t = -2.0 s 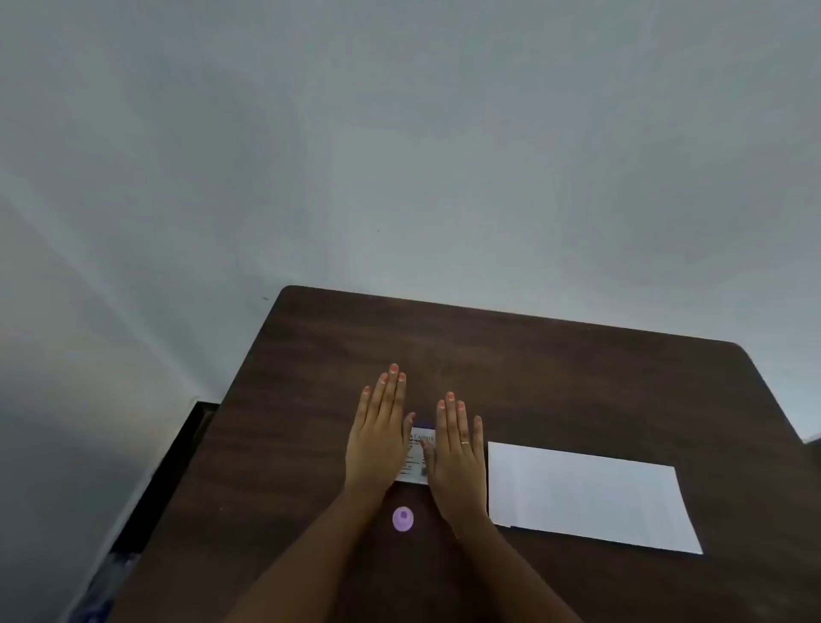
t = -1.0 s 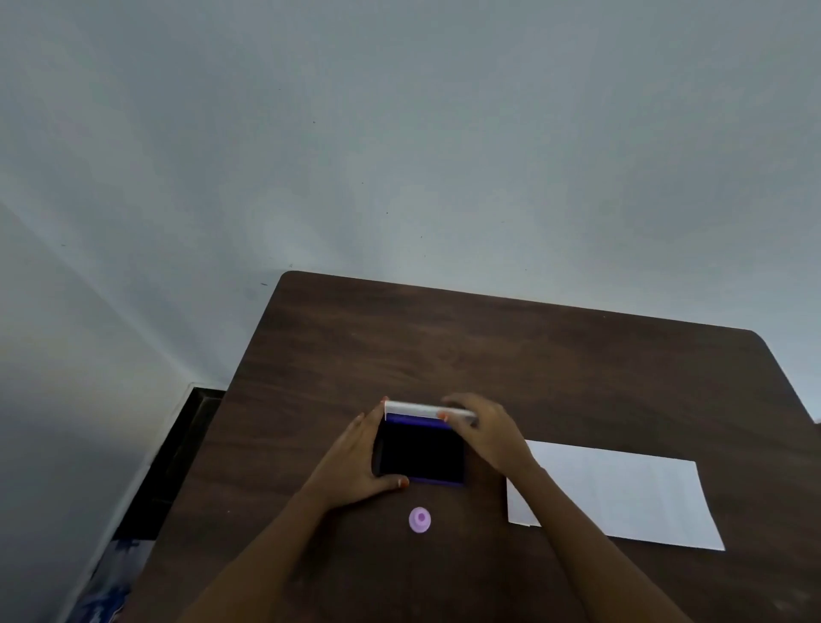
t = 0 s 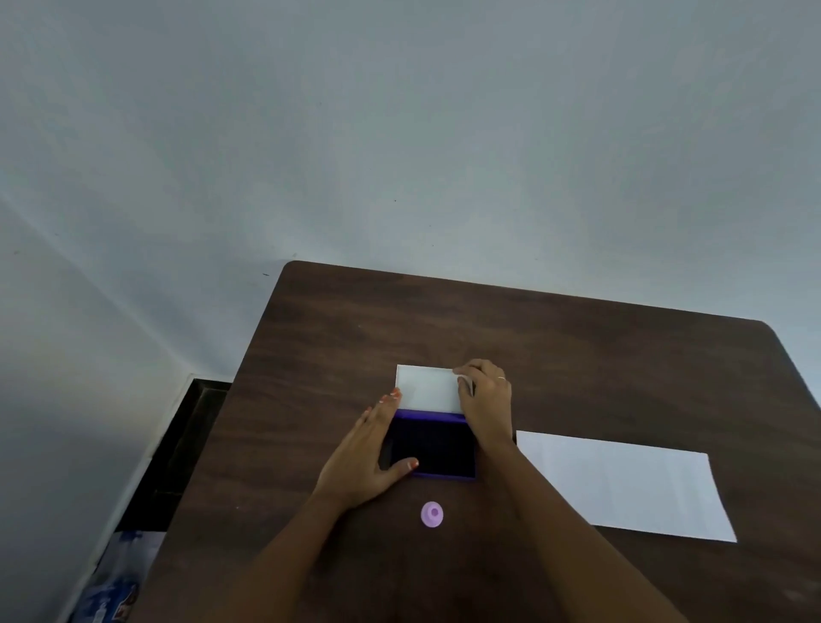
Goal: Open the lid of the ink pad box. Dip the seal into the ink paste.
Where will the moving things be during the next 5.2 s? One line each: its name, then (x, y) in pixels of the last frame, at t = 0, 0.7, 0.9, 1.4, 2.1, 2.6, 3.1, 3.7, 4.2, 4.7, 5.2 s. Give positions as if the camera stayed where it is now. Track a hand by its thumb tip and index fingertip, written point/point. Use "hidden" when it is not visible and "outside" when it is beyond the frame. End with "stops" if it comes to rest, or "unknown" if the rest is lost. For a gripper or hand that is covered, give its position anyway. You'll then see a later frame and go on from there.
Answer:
small pink seal stamp: (432, 514) (435, 511) (439, 504) (444, 492) (489, 465) (480, 450) (420, 437) (410, 434) (412, 434) (454, 413) (519, 420)
round yellow smiley seal cap: hidden hidden hidden (434, 494) (426, 517) (439, 523) stops
left hand: (420, 459)/(400, 391) (394, 473)/(405, 447) (402, 502)/(411, 478) (443, 510)/(440, 483) (437, 531)/(440, 502) (446, 510)/(442, 478) (423, 476)/(387, 415) (420, 473)/(394, 420) (421, 473)/(393, 420) (414, 463)/(388, 415) (473, 447)/(470, 408)
right hand: (463, 378)/(458, 374) (417, 516)/(424, 493) (430, 508)/(432, 496) (451, 497)/(445, 486) (487, 477)/(477, 458) (491, 462)/(482, 438) (422, 434)/(425, 420) (405, 432)/(410, 418) (410, 430)/(414, 421) (457, 417)/(448, 409) (529, 424)/(524, 416)

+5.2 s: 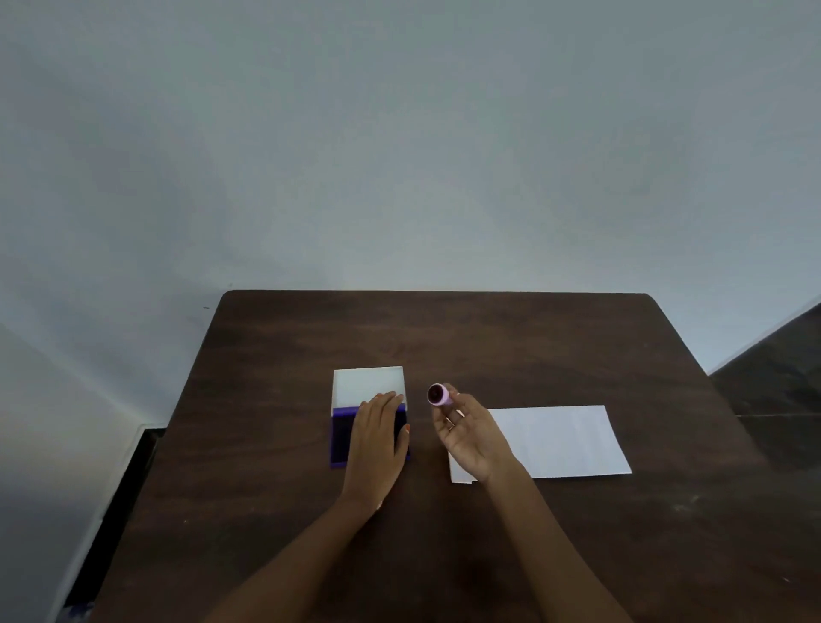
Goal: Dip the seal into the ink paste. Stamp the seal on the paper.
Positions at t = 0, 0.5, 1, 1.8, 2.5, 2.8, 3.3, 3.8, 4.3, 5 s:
small pink seal stamp: (439, 394) (599, 394) (643, 399) (601, 413) (599, 414) (598, 415) (598, 414) (641, 405) (638, 406) (501, 414)
left hand: (405, 426)/(398, 392) (562, 438)/(557, 403) (619, 451)/(588, 402) (629, 461)/(587, 407) (628, 459)/(588, 409) (630, 457)/(589, 405) (629, 459)/(588, 406) (630, 458)/(584, 400) (629, 452)/(583, 397) (449, 447)/(443, 417)
right hand: (444, 395)/(440, 389) (607, 396)/(602, 390) (654, 402)/(654, 395) (601, 413)/(602, 404) (596, 414)/(599, 410) (597, 414)/(599, 409) (596, 414)/(601, 410) (651, 404)/(641, 402) (649, 404)/(642, 400) (507, 411)/(505, 407)

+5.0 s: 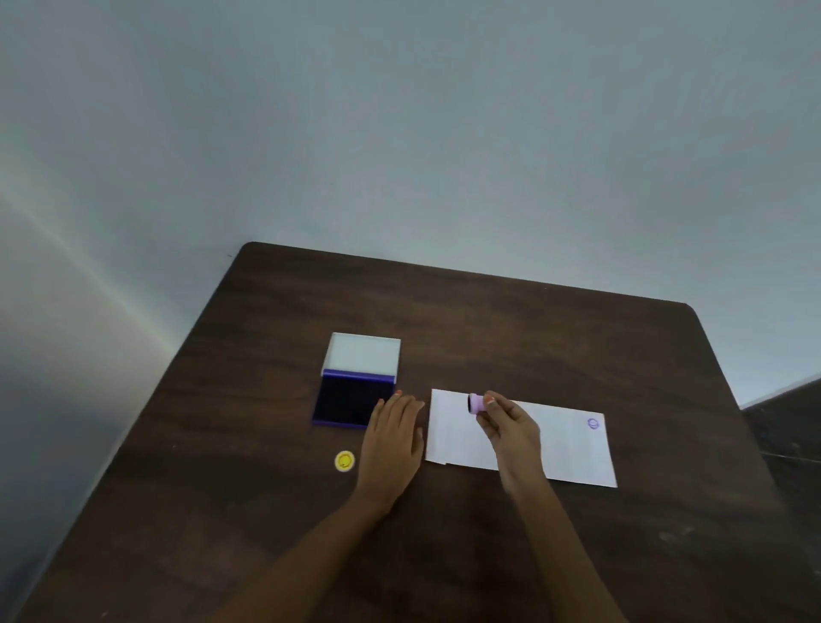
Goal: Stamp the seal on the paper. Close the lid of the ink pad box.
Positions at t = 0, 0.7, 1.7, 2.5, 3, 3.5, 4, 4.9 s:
white hinged ink pad lid: (362, 355) (362, 355) (362, 355) (362, 355) (362, 355) (360, 354) (353, 360) (350, 398)
small pink seal stamp: (477, 403) (379, 430) (350, 425) (346, 446) stops
round yellow smiley seal cap: (344, 461) (338, 457) (335, 431) hidden hidden hidden hidden hidden
left hand: (419, 426)/(419, 396) (349, 455)/(350, 440) (343, 429)/(348, 421) (302, 410)/(313, 404) (305, 360)/(304, 345) (322, 336)/(319, 338) (316, 353)/(317, 342) (296, 423)/(316, 412)
right hand: (483, 401)/(482, 397) (383, 429)/(386, 420) (343, 423)/(353, 414) (336, 446)/(342, 434) (391, 363)/(399, 356) (395, 347)/(398, 347) (390, 356)/(391, 352) (384, 431)/(378, 417)

